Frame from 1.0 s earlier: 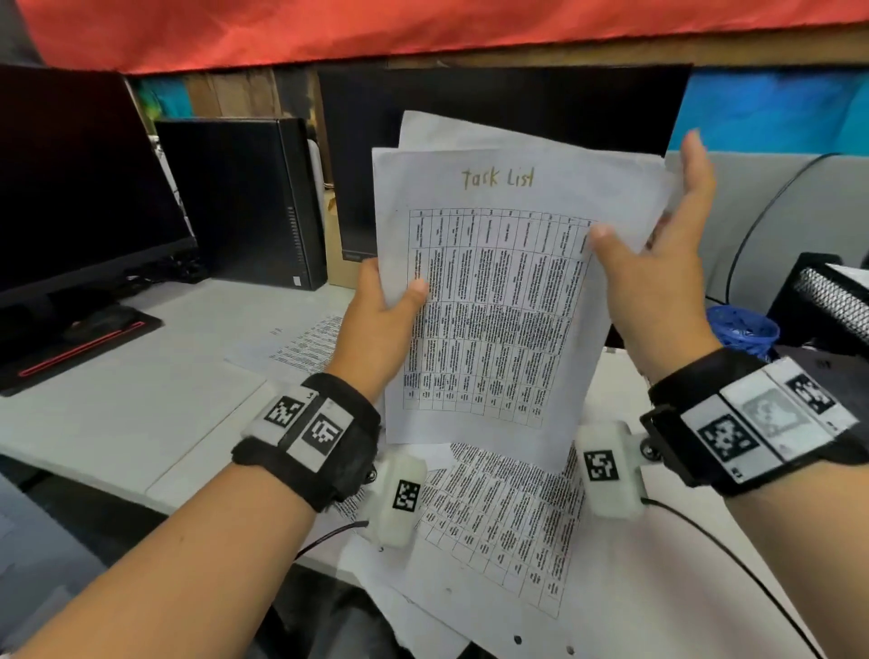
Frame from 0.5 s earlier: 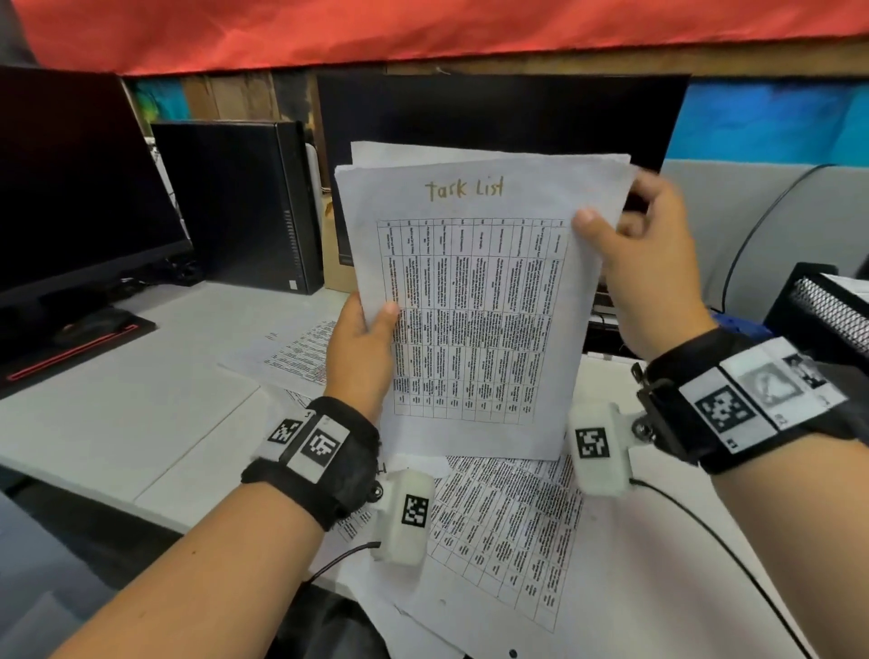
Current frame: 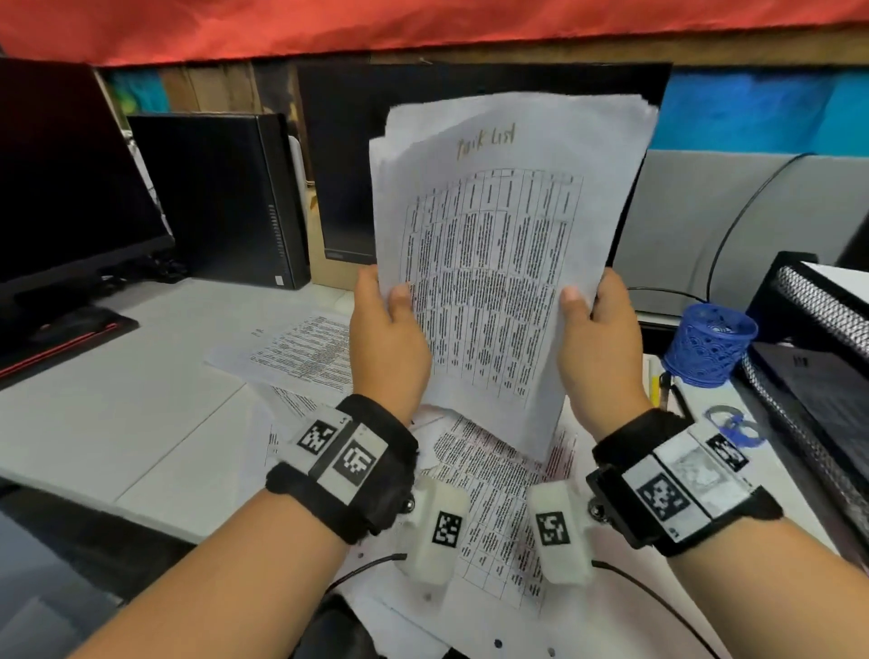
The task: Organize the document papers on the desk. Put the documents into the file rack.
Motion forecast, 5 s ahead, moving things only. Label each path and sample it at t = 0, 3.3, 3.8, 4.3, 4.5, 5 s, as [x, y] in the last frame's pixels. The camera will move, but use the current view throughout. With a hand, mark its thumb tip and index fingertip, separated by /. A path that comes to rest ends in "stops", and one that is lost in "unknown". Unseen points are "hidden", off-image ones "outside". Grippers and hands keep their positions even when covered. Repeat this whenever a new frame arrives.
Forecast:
paper stack headed "Task List": [489, 276] hidden [800, 392] stops
paper stack headed "HR": [307, 353] [307, 353] [307, 353] [307, 353] [307, 353] [347, 366]
printed sheet headed "IT Logs": [494, 505] [494, 505] [494, 505] [494, 505] [479, 486] [497, 462]

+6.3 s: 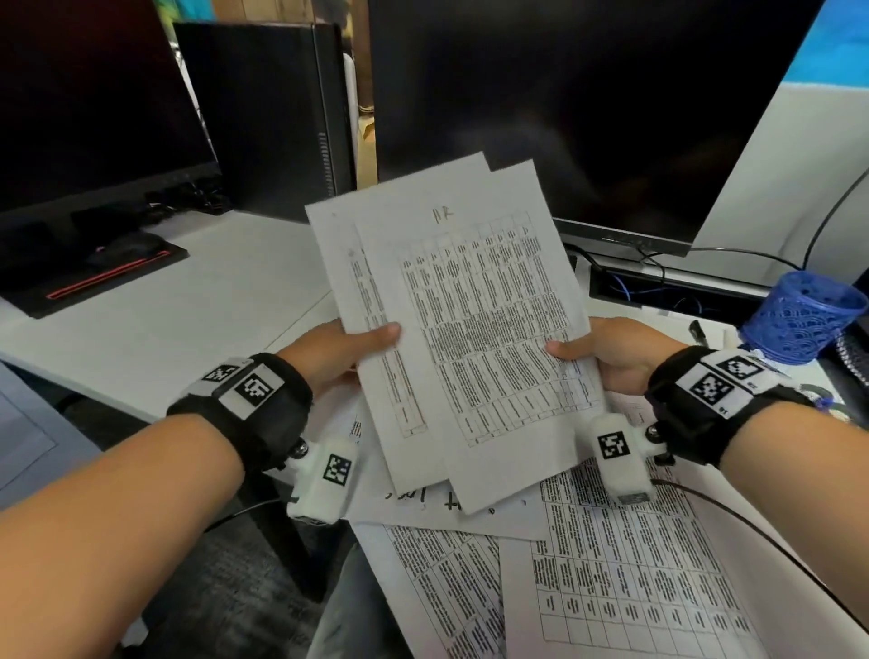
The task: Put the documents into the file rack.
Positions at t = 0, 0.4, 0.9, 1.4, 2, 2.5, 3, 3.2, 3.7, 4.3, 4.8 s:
paper stack headed "HR": [475, 330] [436, 354] [428, 401] [425, 404] [424, 403] [437, 406] [443, 375] [406, 350] [476, 330] [521, 231] [543, 264]
printed sheet headed "IT Logs": [625, 543] [625, 512] [591, 452] [586, 459] [578, 427] [579, 378] [566, 384] [541, 371] [600, 310] hidden hidden
left hand: [405, 334]/[393, 330] [396, 344]/[375, 341] [387, 383]/[366, 384] [386, 388]/[369, 387] [386, 388]/[374, 386] [395, 387]/[387, 385] [400, 359]/[393, 362] [361, 331]/[358, 341] [419, 319]/[387, 289] [434, 194]/[404, 149] [482, 215]/[431, 162]
right hand: [551, 356]/[536, 343] [563, 394]/[596, 394] [557, 395]/[584, 373] [577, 412]/[619, 419] [585, 396]/[590, 382] [608, 357]/[619, 358] [552, 391]/[546, 381] [559, 376]/[565, 365] [595, 331]/[582, 310] [648, 223]/[661, 190] [685, 195]/[685, 170]

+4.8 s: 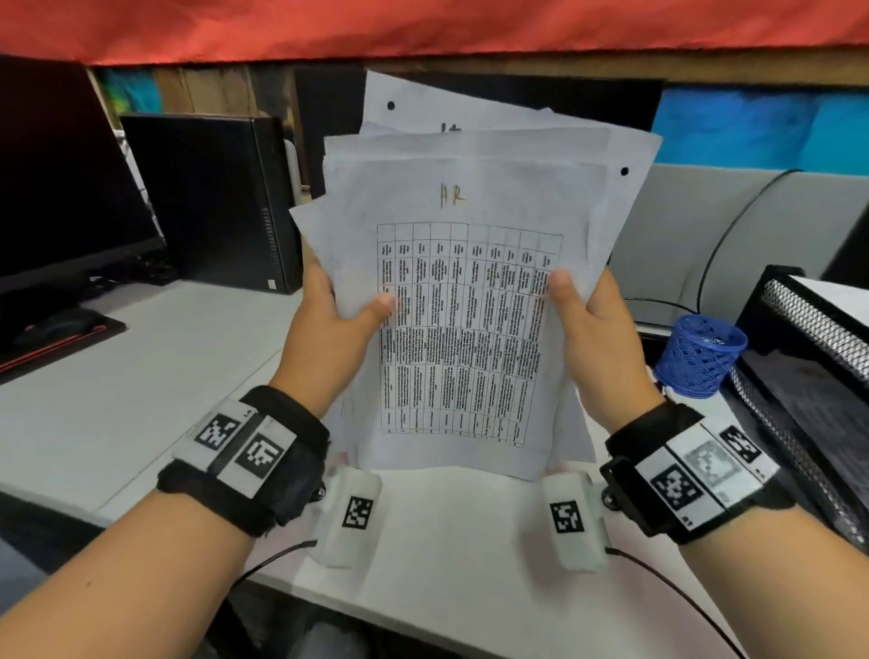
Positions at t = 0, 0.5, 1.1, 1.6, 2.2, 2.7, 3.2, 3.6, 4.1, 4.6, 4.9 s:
paper stack headed "HR": [459, 326] [457, 320] [463, 302] [453, 302] [469, 314] [459, 315] [452, 308] [486, 319] [488, 339] [465, 383] [488, 356]
left hand: [387, 291]/[343, 246] [362, 291]/[360, 259] [370, 283]/[354, 238] [373, 292]/[375, 272] [407, 297]/[378, 257] [399, 301]/[358, 261] [372, 283]/[377, 272] [402, 291]/[405, 273] [398, 301]/[399, 296] [410, 370]/[399, 351] [422, 334]/[417, 323]
right hand: [553, 269]/[555, 247] [528, 150]/[545, 62] [577, 113]/[578, 118] [549, 193]/[612, 123] [546, 313]/[548, 290] [569, 119]/[555, 129] [564, 176]/[571, 145] [578, 303]/[563, 286] [575, 358]/[570, 335] [572, 352]/[575, 342] [569, 337]/[559, 351]

